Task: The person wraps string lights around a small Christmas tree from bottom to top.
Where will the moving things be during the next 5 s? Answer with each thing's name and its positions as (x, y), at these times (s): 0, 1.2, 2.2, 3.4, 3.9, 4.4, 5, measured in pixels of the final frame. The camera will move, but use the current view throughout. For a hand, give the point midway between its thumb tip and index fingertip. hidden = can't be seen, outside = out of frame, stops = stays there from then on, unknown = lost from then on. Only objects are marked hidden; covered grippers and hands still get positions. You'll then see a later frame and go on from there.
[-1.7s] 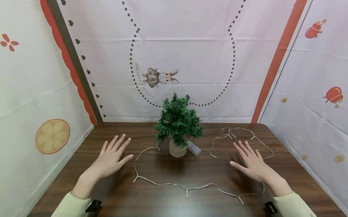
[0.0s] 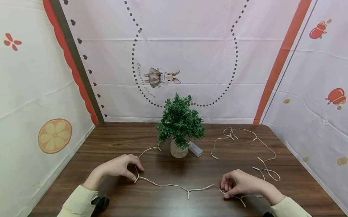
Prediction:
white string lights: (212, 185) (211, 175) (213, 152) (216, 143) (217, 140) (218, 135) (218, 129)
left hand: (137, 177) (135, 167) (137, 150) (135, 131) (137, 131) (142, 125) (154, 125)
right hand: (223, 194) (232, 180) (260, 156) (278, 153) (289, 151) (295, 144) (297, 130)

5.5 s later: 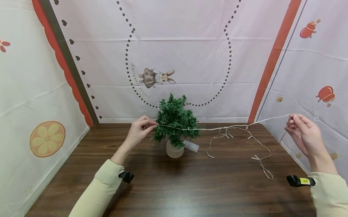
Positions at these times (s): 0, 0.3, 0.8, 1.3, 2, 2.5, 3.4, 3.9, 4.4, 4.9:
white string lights: (213, 129) (213, 129) (214, 129) (215, 132) (221, 135) (227, 136) (228, 133) (214, 125) (206, 125) (203, 124)
left hand: (155, 126) (156, 129) (152, 122) (174, 113) (230, 114) (240, 122) (239, 118) (226, 100) (212, 92) (200, 88)
right hand: (292, 119) (291, 117) (288, 115) (282, 112) (272, 109) (264, 111) (259, 114) (265, 118) (276, 124) (276, 125)

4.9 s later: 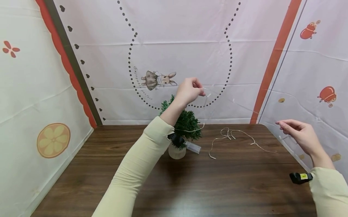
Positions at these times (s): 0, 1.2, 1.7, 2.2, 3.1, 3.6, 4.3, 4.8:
white string lights: (204, 125) (212, 94) (207, 91) (196, 90) (190, 124) (189, 124) (187, 124) (191, 117)
left hand: (201, 90) (176, 85) (165, 87) (158, 93) (148, 92) (144, 91) (139, 102) (141, 114)
right hand: (278, 125) (254, 102) (243, 97) (232, 93) (230, 91) (233, 95) (237, 101) (239, 116)

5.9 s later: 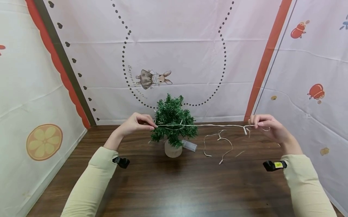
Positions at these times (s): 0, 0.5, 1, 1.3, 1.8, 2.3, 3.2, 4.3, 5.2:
white string lights: (196, 125) (197, 125) (199, 127) (201, 127) (205, 129) (207, 128) (204, 124) (196, 118) (185, 122)
left hand: (151, 129) (156, 127) (166, 110) (187, 104) (219, 105) (229, 113) (216, 106) (189, 82) (176, 86)
right hand: (258, 129) (258, 122) (256, 120) (253, 117) (245, 115) (241, 114) (245, 116) (269, 121) (257, 93)

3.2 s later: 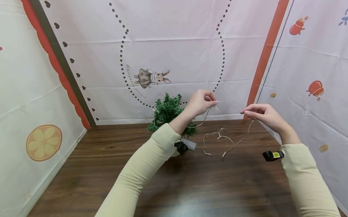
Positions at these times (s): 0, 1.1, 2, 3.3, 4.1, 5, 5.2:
white string lights: (202, 123) (195, 117) (183, 121) stops
left hand: (215, 104) (187, 81) (174, 84) (155, 94) (154, 92) (143, 90) (140, 94)
right hand: (243, 114) (268, 119) (256, 91) (232, 83) (229, 81) (217, 80) (214, 85)

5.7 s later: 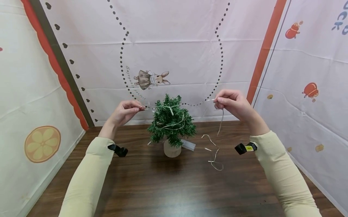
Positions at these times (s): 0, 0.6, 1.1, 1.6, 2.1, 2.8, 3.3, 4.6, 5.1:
white string lights: (182, 121) (182, 123) (185, 120) (187, 122) (189, 123) (200, 129) (200, 128) (186, 120) (186, 117)
left hand: (136, 109) (142, 123) (152, 125) (154, 120) (182, 102) (218, 107) (221, 109) (185, 84) (178, 83)
right hand: (215, 101) (223, 114) (232, 108) (232, 102) (230, 102) (227, 105) (226, 108) (254, 108) (262, 106)

